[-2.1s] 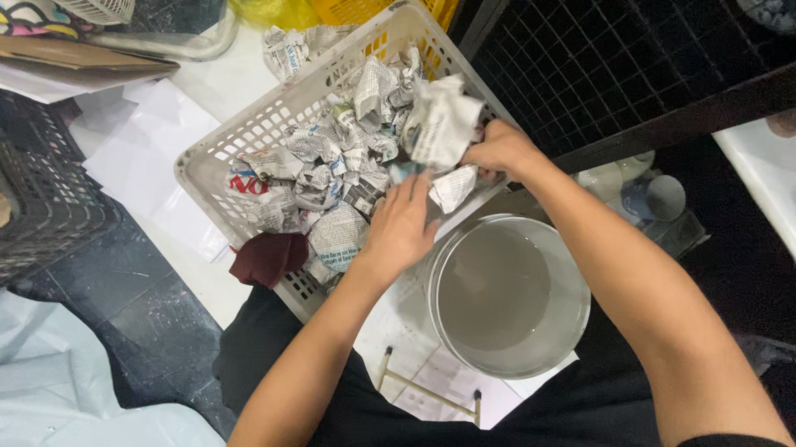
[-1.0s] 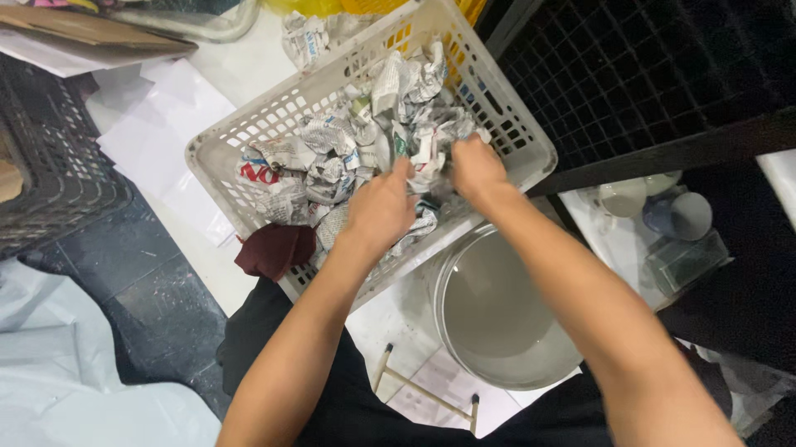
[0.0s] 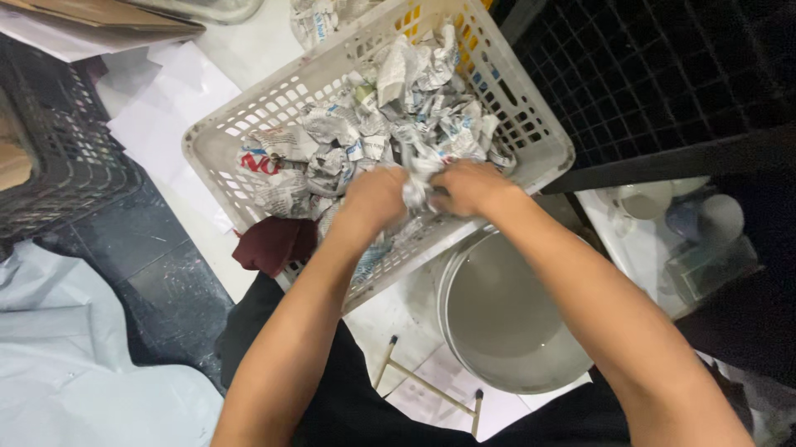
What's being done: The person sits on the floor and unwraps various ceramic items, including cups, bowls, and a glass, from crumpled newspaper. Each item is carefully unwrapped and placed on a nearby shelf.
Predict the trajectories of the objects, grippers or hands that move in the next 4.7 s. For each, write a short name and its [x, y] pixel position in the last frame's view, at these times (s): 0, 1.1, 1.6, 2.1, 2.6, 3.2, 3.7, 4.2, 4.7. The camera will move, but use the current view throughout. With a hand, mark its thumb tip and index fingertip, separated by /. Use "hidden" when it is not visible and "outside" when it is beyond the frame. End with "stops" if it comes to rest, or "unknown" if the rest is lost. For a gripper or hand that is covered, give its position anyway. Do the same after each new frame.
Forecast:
newspaper sheet with blue patch: [367, 250] [367, 250] [367, 250] [393, 261] [387, 316] hidden outside outside outside
crumpled newspaper with colored pictures: [423, 178] [433, 154] [444, 164] stops
left hand: [394, 202]/[398, 189] [428, 163]/[418, 155] [406, 225]/[410, 198] [364, 223]/[367, 203] [359, 240]/[377, 201] [438, 287]/[452, 292] [498, 287]/[486, 224] [498, 257]/[503, 229] [492, 235]/[504, 220]
right hand: [436, 203]/[436, 187] [466, 187]/[438, 124] [473, 191]/[463, 119] [431, 197]/[449, 112] [429, 203]/[436, 149] [490, 238]/[483, 208] [548, 275]/[563, 239] [521, 283]/[531, 258] [509, 276]/[521, 262]

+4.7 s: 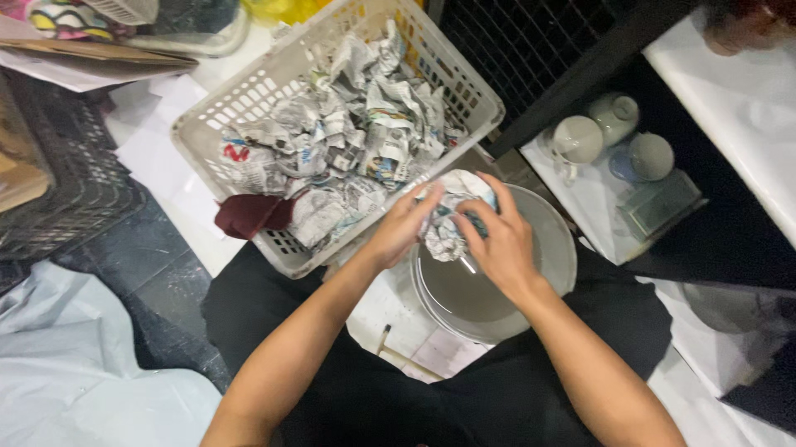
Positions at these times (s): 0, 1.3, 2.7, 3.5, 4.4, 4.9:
small white ceramic dish: hidden [438, 192] [451, 249] [483, 196] [494, 200] [521, 194]
newspaper sheet with blue patch: [455, 214] [447, 202] [437, 263] [466, 239] [441, 220] [452, 223]
left hand: [436, 190]/[450, 184] [427, 186]/[422, 170] [445, 254]/[456, 223] [443, 216]/[446, 192] [424, 187]/[431, 179] [429, 221]/[439, 197]
right hand: [453, 220]/[461, 206] [534, 188]/[530, 184] [462, 239]/[467, 221] [494, 195]/[494, 181] [516, 188]/[508, 175] [545, 186]/[546, 164]

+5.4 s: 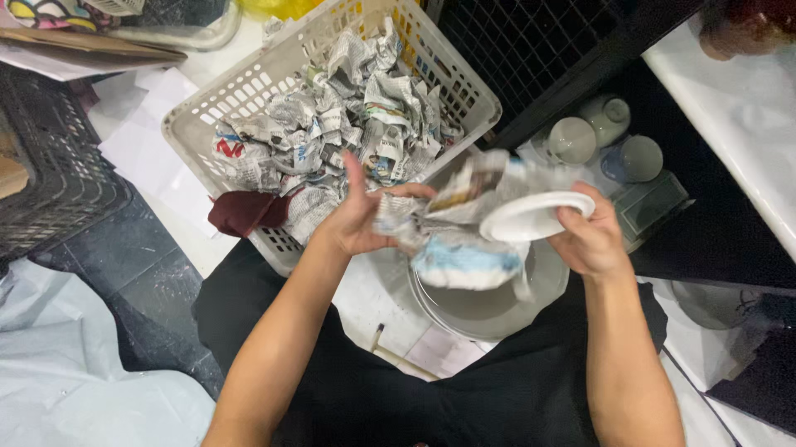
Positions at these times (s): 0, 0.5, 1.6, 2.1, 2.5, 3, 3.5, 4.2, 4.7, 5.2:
small white ceramic dish: [536, 216] [554, 207] [484, 225] [492, 227] [497, 227] [505, 219] [487, 244] [499, 258] [497, 250] [465, 255]
newspaper sheet with blue patch: [463, 226] [449, 249] [425, 217] [431, 231] [433, 241] [432, 223] [444, 199] [440, 225] [438, 219] [433, 217]
left hand: [366, 163]/[438, 194] [436, 239]/[445, 226] [433, 216]/[425, 204] [439, 243]/[448, 213] [433, 258]/[452, 227] [443, 236]/[445, 216] [438, 208]/[450, 184] [423, 208]/[441, 205] [436, 221]/[438, 183] [437, 220]/[451, 206]
right hand: [565, 215]/[559, 197] [571, 204]/[561, 182] [496, 201]/[480, 196] [504, 202]/[489, 198] [507, 203]/[492, 200] [515, 194]/[500, 190] [488, 220]/[470, 211] [503, 242]/[481, 236] [495, 233]/[476, 218] [467, 231]/[451, 223]

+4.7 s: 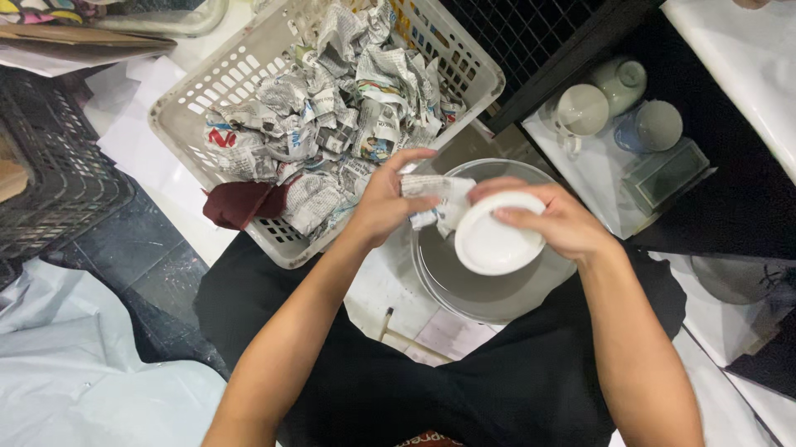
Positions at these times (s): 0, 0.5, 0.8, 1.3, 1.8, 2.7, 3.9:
small white ceramic dish: [500, 232] [467, 238] [474, 217] [477, 203] [477, 201] [605, 249] outside
newspaper sheet with blue patch: [437, 202] [433, 199] [428, 185] [403, 130] [438, 98] hidden hidden
left hand: [436, 205]/[436, 164] [437, 203]/[451, 187] [444, 188]/[446, 165] [403, 137]/[412, 111] [441, 107]/[452, 94] [577, 248]/[582, 232] outside
right hand: [497, 215]/[477, 199] [468, 214]/[451, 205] [484, 188]/[468, 180] [501, 166]/[474, 171] [504, 173]/[483, 173] [647, 276]/[628, 241] outside

